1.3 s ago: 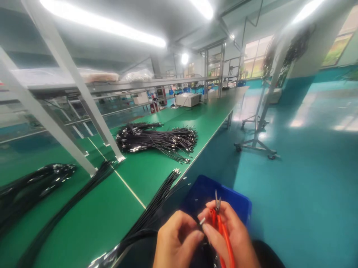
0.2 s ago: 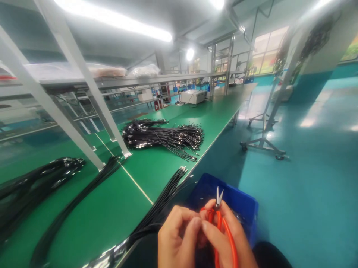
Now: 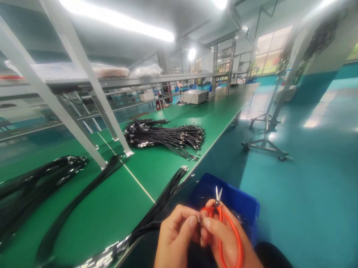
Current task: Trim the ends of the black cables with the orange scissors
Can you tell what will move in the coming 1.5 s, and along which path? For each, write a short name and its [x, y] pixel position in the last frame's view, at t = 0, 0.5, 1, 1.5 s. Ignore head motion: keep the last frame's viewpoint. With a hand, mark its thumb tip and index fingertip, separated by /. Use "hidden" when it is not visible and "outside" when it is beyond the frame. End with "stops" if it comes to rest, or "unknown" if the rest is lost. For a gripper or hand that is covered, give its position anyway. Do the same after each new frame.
left hand: [197, 214]/[202, 223] [198, 214]/[195, 219] [188, 214]/[197, 209] [198, 219]/[198, 228]
right hand: [203, 214]/[206, 207] [205, 212]/[206, 205] [205, 211]/[207, 203] [200, 202]/[206, 199]

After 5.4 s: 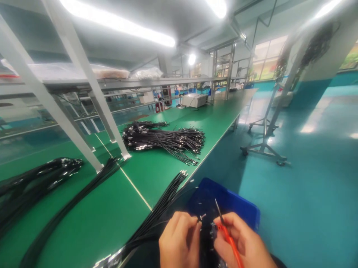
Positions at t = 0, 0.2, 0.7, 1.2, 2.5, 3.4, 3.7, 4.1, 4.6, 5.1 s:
orange scissors: hidden [231, 230] [218, 230] [219, 228] [241, 219] [232, 232] [223, 230] [221, 230] [220, 228] [219, 225]
black cable: [199, 220] [203, 222] [200, 228] [194, 224] hidden hidden hidden hidden hidden hidden
black cable: hidden hidden hidden hidden hidden [211, 232] [204, 230] [202, 228] [199, 227] [200, 222]
left hand: [197, 220]/[200, 228] [199, 222]/[202, 229] [202, 230]/[198, 243] [196, 229]/[191, 238] [192, 217]/[190, 216] [208, 234]/[208, 243] [206, 228]/[204, 236] [202, 223]/[203, 233] [194, 220]/[195, 222] [196, 227]/[199, 221]

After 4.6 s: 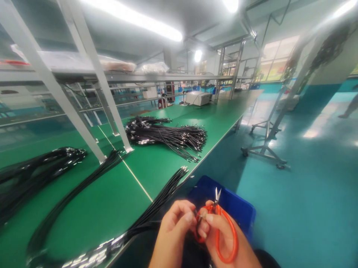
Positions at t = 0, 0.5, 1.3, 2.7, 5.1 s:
orange scissors: [218, 221] [217, 218] [216, 218] [215, 228] hidden
black cable: [198, 219] [198, 215] [195, 218] [197, 215] [189, 212]
left hand: [194, 212]/[193, 214] [194, 219]/[197, 214] [196, 219]/[191, 225] [196, 217]/[198, 225] [189, 213]/[190, 216]
right hand: [207, 211]/[207, 207] [205, 208]/[204, 203] [200, 205]/[206, 202] [205, 213]/[206, 212] unknown

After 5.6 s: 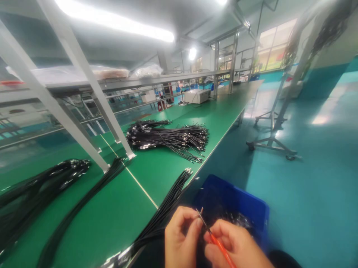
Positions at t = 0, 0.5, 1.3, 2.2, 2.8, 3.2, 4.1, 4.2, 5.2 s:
orange scissors: [215, 240] [227, 225] [222, 222] [225, 237] [240, 238] [258, 221] [254, 218] [254, 216] [248, 226]
black cable: [200, 215] [203, 213] [209, 219] [200, 219] [205, 217] [215, 223] hidden hidden hidden
left hand: [198, 218]/[200, 221] [203, 214]/[204, 218] [207, 220]/[209, 229] [201, 220]/[200, 224] [203, 221]/[204, 225] [205, 225]/[215, 229] [171, 210]/[177, 210] [170, 209]/[177, 210] [214, 226]/[217, 236]
right hand: [204, 247]/[207, 242] [212, 226]/[216, 213] [208, 212]/[212, 205] [223, 242]/[206, 237] [234, 242]/[221, 231] [261, 212]/[240, 207] [245, 203]/[234, 198] [245, 202]/[234, 196] [226, 218]/[231, 205]

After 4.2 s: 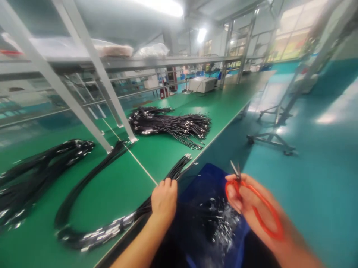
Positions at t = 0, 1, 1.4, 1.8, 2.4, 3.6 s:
orange scissors: [246, 195] [240, 203] [236, 205] [225, 205] [225, 205] [218, 200]
black cable: hidden [212, 202] [211, 203] [207, 203] [205, 200] [199, 195]
left hand: [170, 189]/[175, 190] [209, 202]/[211, 211] [209, 205]/[212, 213] [207, 203]/[207, 206] [204, 195]/[202, 203] [202, 198]/[198, 205]
right hand: [240, 183]/[231, 178] [221, 196]/[226, 186] [217, 194]/[222, 186] [213, 195]/[213, 188] [211, 196]/[212, 188] [203, 187]/[210, 182]

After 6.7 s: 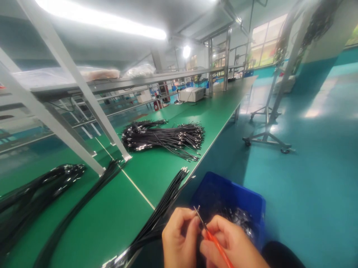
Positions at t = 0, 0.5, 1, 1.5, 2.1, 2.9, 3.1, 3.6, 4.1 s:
orange scissors: [212, 238] [228, 225] [228, 220] [228, 239] [228, 249] [248, 217] [249, 211] [244, 221] [236, 221]
black cable: [197, 214] [203, 214] [209, 217] [202, 215] [204, 216] hidden hidden hidden hidden
black cable: hidden hidden hidden hidden hidden hidden [171, 202] [215, 221] [213, 226]
left hand: [196, 215]/[200, 220] [200, 217]/[204, 223] [202, 217]/[207, 228] [202, 219]/[199, 227] [200, 219]/[200, 227] [164, 208]/[170, 211] [171, 205]/[175, 204] [213, 219]/[215, 230] [215, 226]/[215, 238]
right hand: [197, 242]/[205, 240] [211, 231]/[215, 215] [206, 211]/[217, 203] [224, 248]/[213, 240] [213, 262]/[217, 246] [228, 200]/[226, 196] [227, 196]/[232, 190] [224, 211]/[228, 199] [216, 213]/[219, 204]

